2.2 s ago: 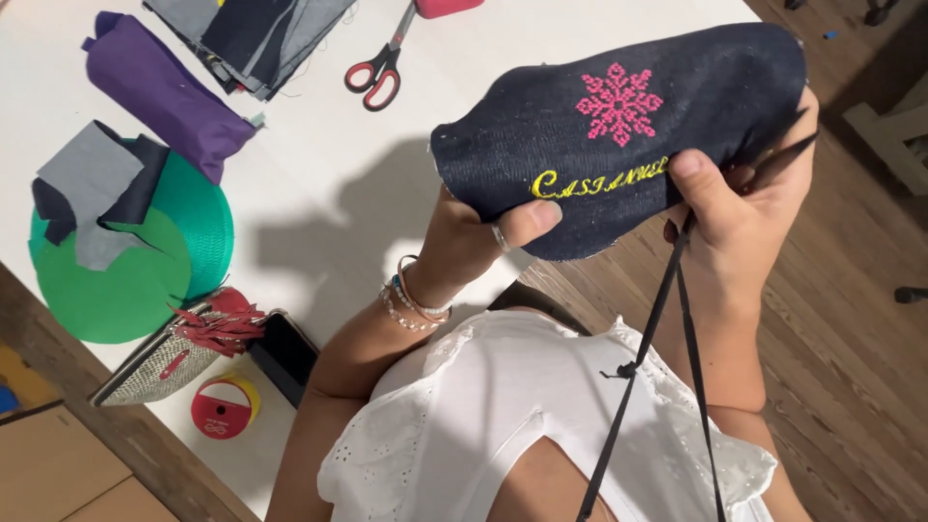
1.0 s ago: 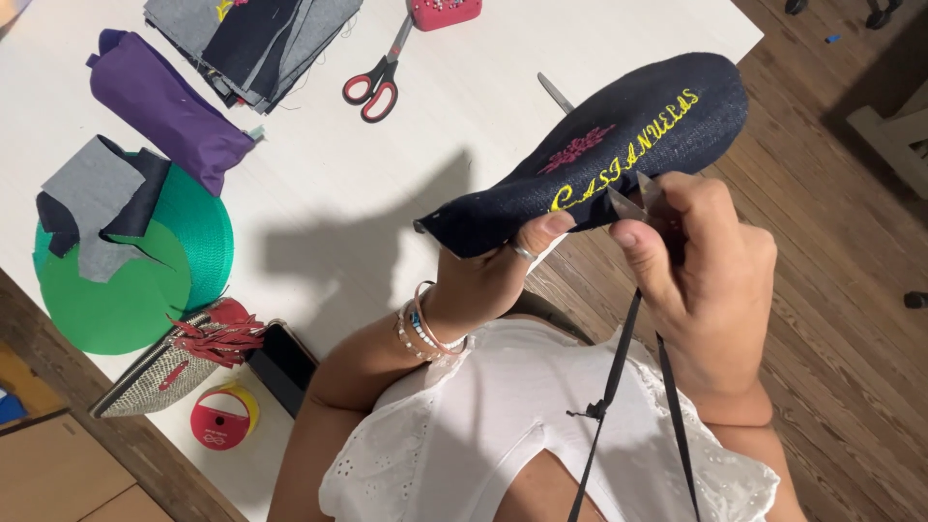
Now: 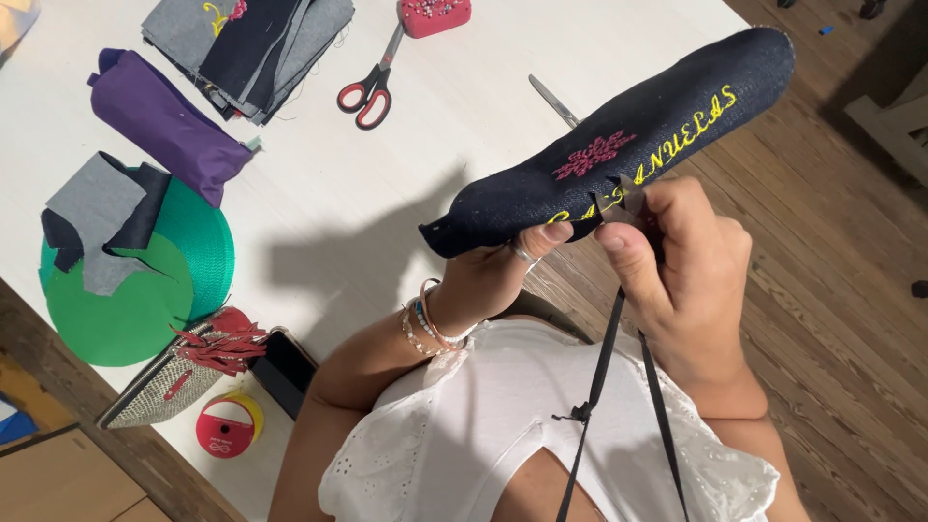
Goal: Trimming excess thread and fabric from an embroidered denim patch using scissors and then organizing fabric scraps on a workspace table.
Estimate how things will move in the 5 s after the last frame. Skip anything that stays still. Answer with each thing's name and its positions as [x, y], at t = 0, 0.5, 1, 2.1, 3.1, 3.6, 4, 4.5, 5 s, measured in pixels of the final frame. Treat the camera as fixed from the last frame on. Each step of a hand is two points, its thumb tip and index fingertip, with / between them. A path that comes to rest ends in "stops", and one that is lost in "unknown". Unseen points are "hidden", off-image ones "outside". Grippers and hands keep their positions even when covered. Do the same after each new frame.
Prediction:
embroidered denim patch: [609, 152] [602, 183] [569, 193] [564, 180] [586, 178] [569, 183] [567, 184] [564, 178] [534, 164]
thread snips on black ribbon: [632, 212] [723, 211] [686, 242] [630, 217] [634, 227] [625, 233] [622, 233] [645, 242] [589, 194]
left hand: [566, 224]/[574, 212] [561, 214]/[567, 203] [589, 227]/[590, 210] [614, 231]/[593, 201] [560, 222]/[565, 232] [570, 245]/[596, 240] [596, 237]/[602, 206] [549, 194]/[538, 170] [543, 188]/[530, 147]
right hand: [611, 223]/[642, 226] [720, 213]/[712, 220] [648, 199]/[631, 214] [642, 230]/[627, 220] [644, 239]/[638, 232] [620, 250]/[629, 236] [620, 248]/[617, 235] [683, 209]/[644, 206] [570, 203]/[585, 188]

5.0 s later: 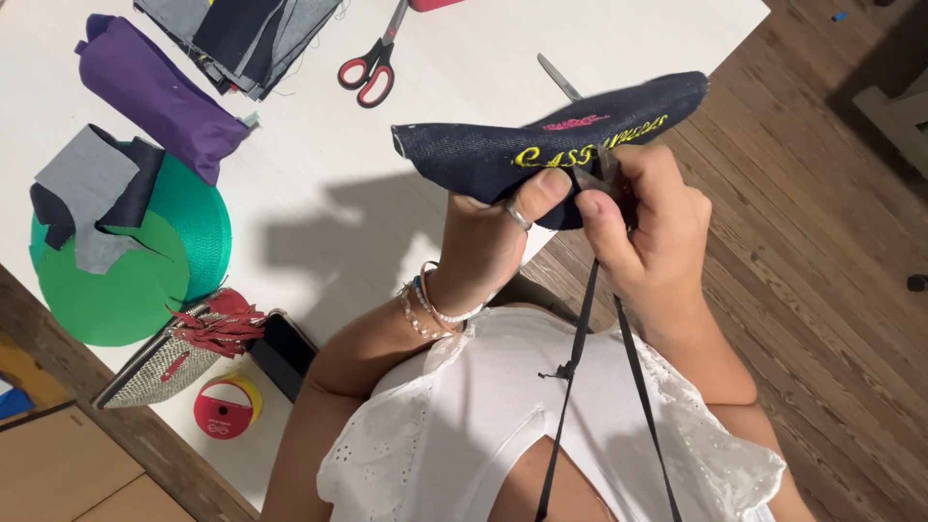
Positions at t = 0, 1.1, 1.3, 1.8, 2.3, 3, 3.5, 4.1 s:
embroidered denim patch: [551, 149] [557, 130] [554, 128] [555, 133] [554, 148] [551, 160] [551, 163] [548, 179]
thread snips on black ribbon: [609, 183] [586, 174] [583, 171] [587, 168] [609, 188] [608, 201] [609, 202] [696, 210]
left hand: [560, 175]/[548, 132] [549, 169]/[528, 132] [546, 172]/[537, 148] [542, 176]/[541, 155] [561, 191]/[553, 173] [567, 204]/[569, 207] [571, 207]/[570, 211] [555, 185]/[545, 172]
right hand: [589, 192]/[605, 176] [571, 184]/[583, 180] [569, 186]/[585, 187] [586, 184]/[589, 193] [601, 203]/[620, 200] [592, 212]/[619, 204] [597, 213]/[627, 212] [652, 204]/[679, 168]

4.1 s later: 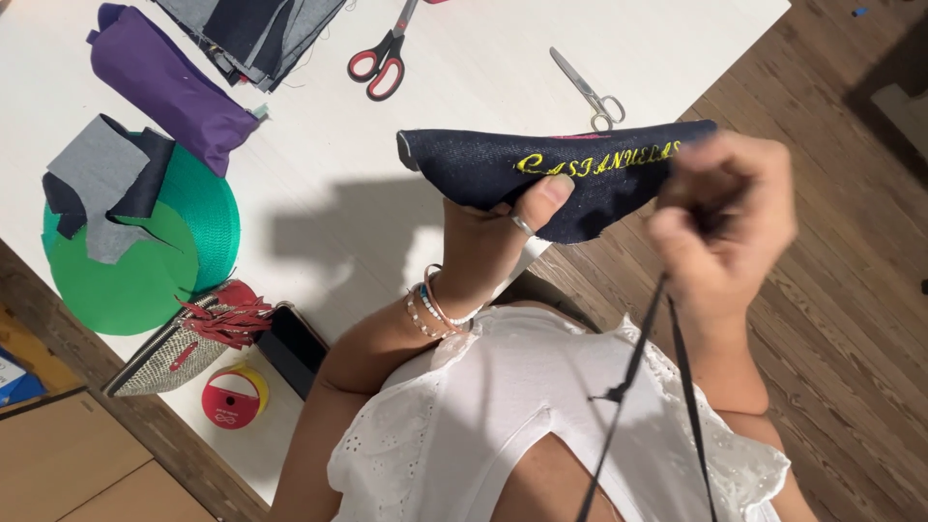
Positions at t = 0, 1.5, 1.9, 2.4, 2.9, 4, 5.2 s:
embroidered denim patch: [558, 174] [546, 187] [548, 170] [549, 166] [525, 158] [524, 166] [528, 166]
thread snips on black ribbon: [710, 207] [669, 222] [720, 252] [713, 192] [688, 240] [607, 182] [598, 177]
left hand: [566, 180]/[555, 167] [579, 214]/[568, 196] [539, 170]/[530, 158] [515, 164]/[512, 126] [544, 174]/[546, 201] [555, 190]/[562, 163] [551, 190]/[560, 162]
right hand: [665, 201]/[694, 164] [689, 177]/[662, 188] [710, 241]/[697, 249] [668, 177]/[672, 204] [689, 225]/[666, 190] [592, 198]/[615, 178] [581, 191]/[604, 194]

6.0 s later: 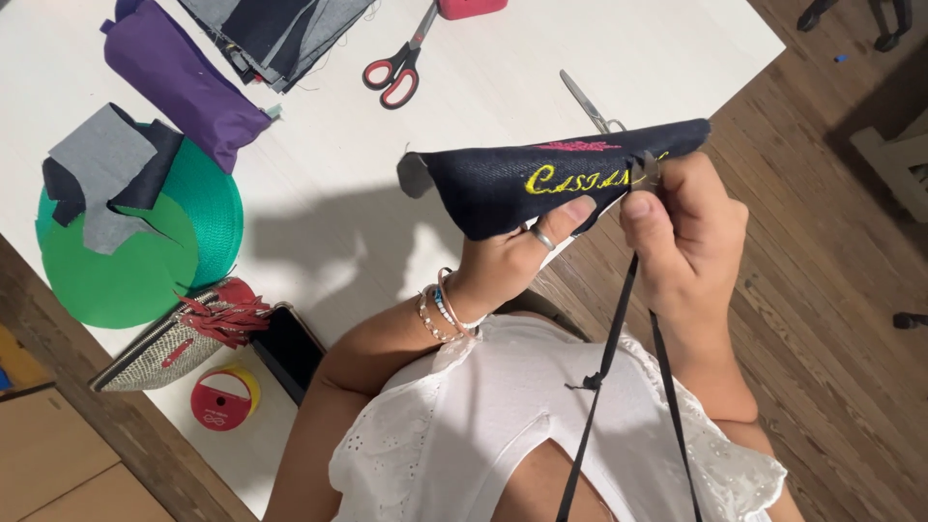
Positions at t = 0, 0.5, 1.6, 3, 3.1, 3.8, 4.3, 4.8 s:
embroidered denim patch: [551, 174] [558, 177] [544, 166] [541, 159] [540, 158] [579, 180] [586, 144] [623, 188]
thread snips on black ribbon: [647, 180] [633, 193] [645, 231] [625, 211] [663, 207] [808, 207] [739, 236] [738, 223]
left hand: [585, 204]/[590, 188] [603, 201]/[605, 170] [604, 254]/[606, 210] [591, 213]/[602, 206] [590, 215]/[589, 196] [575, 211]/[572, 189] [583, 215]/[563, 159] [591, 261]/[583, 205]
right hand: [635, 192]/[633, 202] [612, 205]/[630, 212] [627, 238]/[659, 230] [623, 224]/[648, 227] [654, 212]/[657, 207] [785, 162]/[793, 190] [713, 223]/[698, 237] [693, 195]/[703, 231]

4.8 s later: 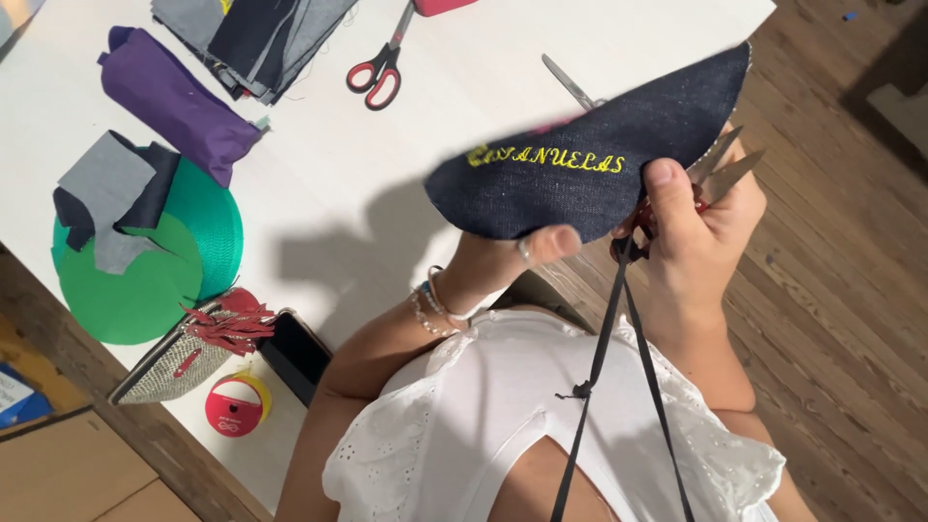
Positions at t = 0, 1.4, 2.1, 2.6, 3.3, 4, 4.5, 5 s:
embroidered denim patch: [594, 160] [515, 176] [529, 179] [531, 178] [531, 186] [518, 189] [525, 190] [537, 200]
thread snips on black ribbon: [708, 181] [609, 179] [615, 178] [615, 177] [638, 171] [794, 183] [659, 196] [638, 198]
left hand: [572, 238]/[563, 183] [564, 190]/[556, 151] [476, 198]/[481, 178] [448, 233]/[457, 216] [571, 196]/[580, 183] [573, 204]/[566, 184] [578, 212]/[584, 197] [590, 220]/[600, 208]
right hand: [658, 156]/[675, 194] [592, 195]/[617, 181] [601, 192]/[623, 189] [600, 193]/[623, 188] [621, 177]/[626, 185] [746, 157]/[745, 164] [664, 205]/[677, 194] [629, 212]/[666, 206]

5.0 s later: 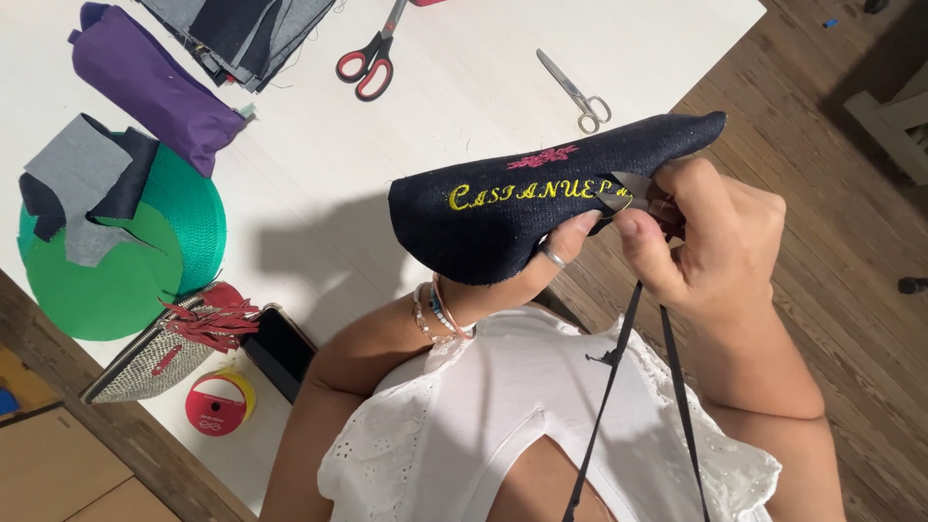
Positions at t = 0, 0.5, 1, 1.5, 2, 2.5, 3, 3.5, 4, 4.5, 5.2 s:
embroidered denim patch: [536, 196] [536, 190] [537, 165] [599, 122] [536, 157] [549, 155] [547, 151] [552, 153] [558, 163] [536, 161] [513, 176]
thread snips on black ribbon: [638, 196] [777, 174] [797, 210] [720, 189] [788, 208] [605, 185] [593, 182] [597, 180] [604, 185] [751, 208] [632, 220]
left hand: [590, 216]/[600, 205] [585, 216]/[587, 195] [576, 202]/[579, 175] [564, 204]/[566, 162] [539, 167]/[536, 144] [543, 172]/[549, 153] [544, 172]/[551, 152] [544, 180]/[551, 172] [560, 181]/[563, 162] [550, 179]/[550, 169] [576, 219]/[572, 207]
right hand: [629, 210]/[665, 204] [786, 177]/[764, 185] [796, 178]/[745, 180] [650, 160]/[730, 91] [794, 229]/[769, 176] [595, 203]/[599, 192] [577, 198]/[583, 187] [577, 193]/[597, 184] [594, 193]/[589, 212] [773, 243]/[707, 173] [646, 235]/[633, 209]

